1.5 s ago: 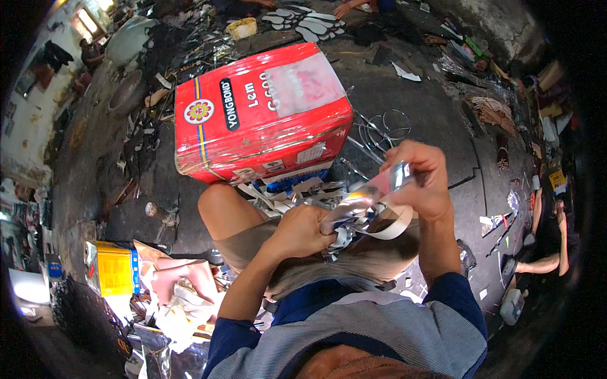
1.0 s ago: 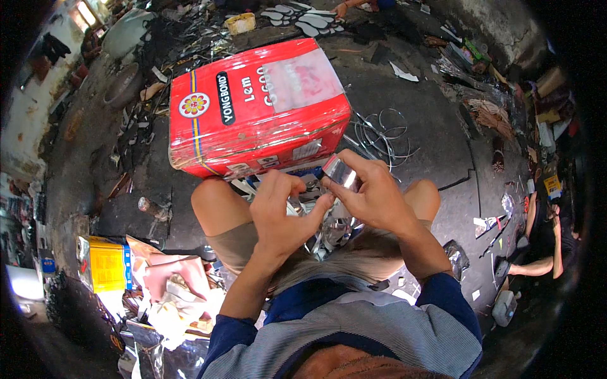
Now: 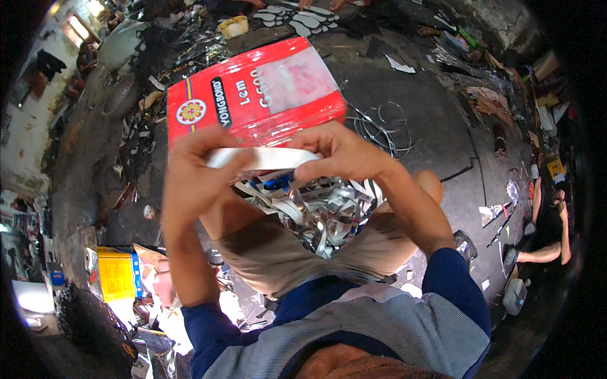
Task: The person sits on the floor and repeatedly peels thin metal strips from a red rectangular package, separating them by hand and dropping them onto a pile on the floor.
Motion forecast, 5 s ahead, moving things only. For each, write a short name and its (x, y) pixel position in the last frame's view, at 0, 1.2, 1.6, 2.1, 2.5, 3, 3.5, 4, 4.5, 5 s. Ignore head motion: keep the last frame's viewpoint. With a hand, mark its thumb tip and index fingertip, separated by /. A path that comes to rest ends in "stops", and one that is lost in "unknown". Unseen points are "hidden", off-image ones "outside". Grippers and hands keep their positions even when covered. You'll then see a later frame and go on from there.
silver strip with white backing: (266, 157) (232, 109) (229, 104) (231, 104) (231, 104) (235, 105) (232, 112) (337, 82) (339, 106) (369, 155)
left hand: (248, 156)/(239, 155) (313, 87)/(311, 81) (316, 83)/(310, 76) (308, 77)/(305, 76) (316, 73)/(315, 71) (325, 70)/(321, 70) (317, 72)/(315, 73) (326, 71)/(325, 72) (319, 80)/(327, 71) (323, 88)/(327, 66)
right hand: (295, 179)/(282, 158) (328, 83)/(326, 76) (327, 79)/(325, 72) (320, 73)/(325, 71) (321, 62)/(328, 73) (337, 54)/(335, 73) (320, 76)/(320, 78) (338, 148)/(340, 150) (349, 154)/(357, 154) (395, 159)/(394, 165)

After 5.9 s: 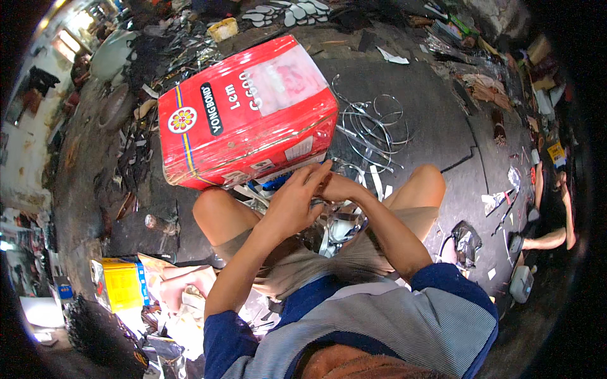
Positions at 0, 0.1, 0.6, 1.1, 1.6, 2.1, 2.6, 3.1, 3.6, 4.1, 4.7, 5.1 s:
silver strip with white backing: hidden (322, 198) (246, 116) (240, 106) (227, 109) (227, 105) (230, 106) (231, 106) (233, 109) (234, 110) (326, 79) (332, 109)
left hand: (324, 199)/(333, 162) (321, 199)/(326, 157) (170, 158)/(167, 162) (211, 87)/(204, 67) (307, 78)/(302, 72) (309, 81)/(303, 76) (306, 79)/(301, 78) (311, 76)/(308, 74) (320, 71)/(318, 71) (324, 68)/(322, 68) (323, 69)/(322, 68) (318, 76)/(323, 71)
right hand: (313, 191)/(313, 183) (318, 192)/(314, 182) (329, 96)/(332, 99) (308, 80)/(307, 71) (321, 77)/(318, 67) (322, 78)/(320, 73) (320, 73)/(326, 67) (321, 60)/(330, 68) (329, 63)/(335, 75) (319, 40)/(330, 54) (339, 140)/(343, 142) (347, 157)/(350, 159)

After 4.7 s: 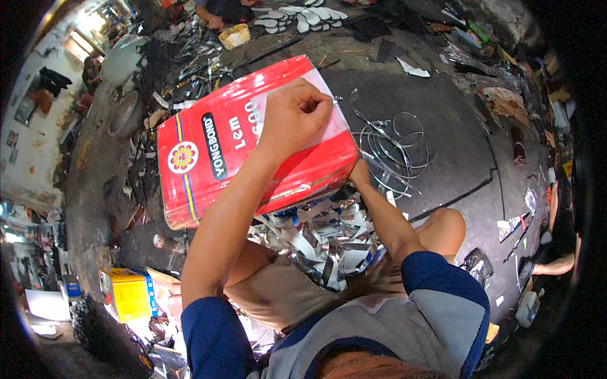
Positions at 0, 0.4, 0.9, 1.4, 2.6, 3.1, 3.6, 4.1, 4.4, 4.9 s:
silver strip with white backing: (339, 102) (345, 134) (357, 150) (368, 153) hidden hidden hidden hidden hidden hidden
silver strip with white backing: hidden hidden hidden hidden (275, 183) (241, 147) (228, 150) stops
left hand: (335, 102)/(334, 100) (329, 111)/(335, 105) (333, 122)/(347, 110) (341, 124)/(344, 100) (197, 217)/(201, 218) (210, 123)/(197, 101) (320, 120)/(312, 110) (319, 126)/(316, 120) (320, 119)/(316, 115) (316, 116)/(311, 114)
right hand: (351, 163)/(356, 164) (359, 180)/(363, 181) (384, 175)/(386, 176) (398, 163)/(399, 167) (357, 162)/(361, 156) (310, 117)/(314, 97) (328, 115)/(328, 104) (334, 124)/(333, 114) (335, 119)/(334, 109) (329, 110)/(333, 101)

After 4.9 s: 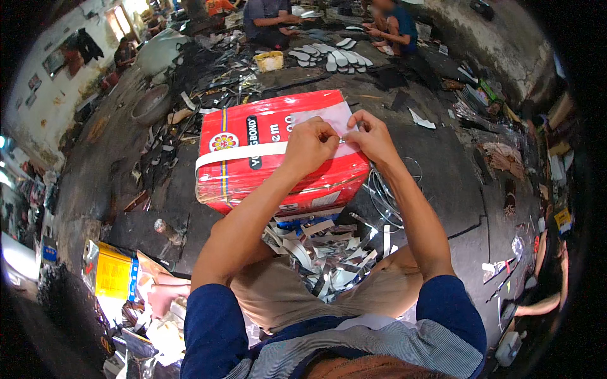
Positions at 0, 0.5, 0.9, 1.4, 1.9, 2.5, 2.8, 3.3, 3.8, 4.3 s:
silver strip with white backing: (258, 150) (260, 149) (264, 149) (263, 152) (352, 142) (347, 166) (351, 174) (358, 175) hidden hidden
left hand: (336, 138)/(332, 136) (349, 131)/(346, 130) (355, 132)/(352, 132) (349, 132)/(348, 131) (349, 131)/(350, 131) (347, 132)/(351, 129) (347, 137)/(356, 130) (347, 147)/(358, 133) (360, 149)/(366, 128) (372, 226)/(384, 203)
right hand: (346, 136)/(351, 130) (353, 122)/(360, 135) (364, 123)/(365, 140) (352, 117)/(352, 124) (348, 192)/(349, 194) (357, 204)/(361, 205) (364, 204)/(366, 205) (382, 205)/(383, 208) (370, 215)/(373, 220) (323, 253)/(323, 245)

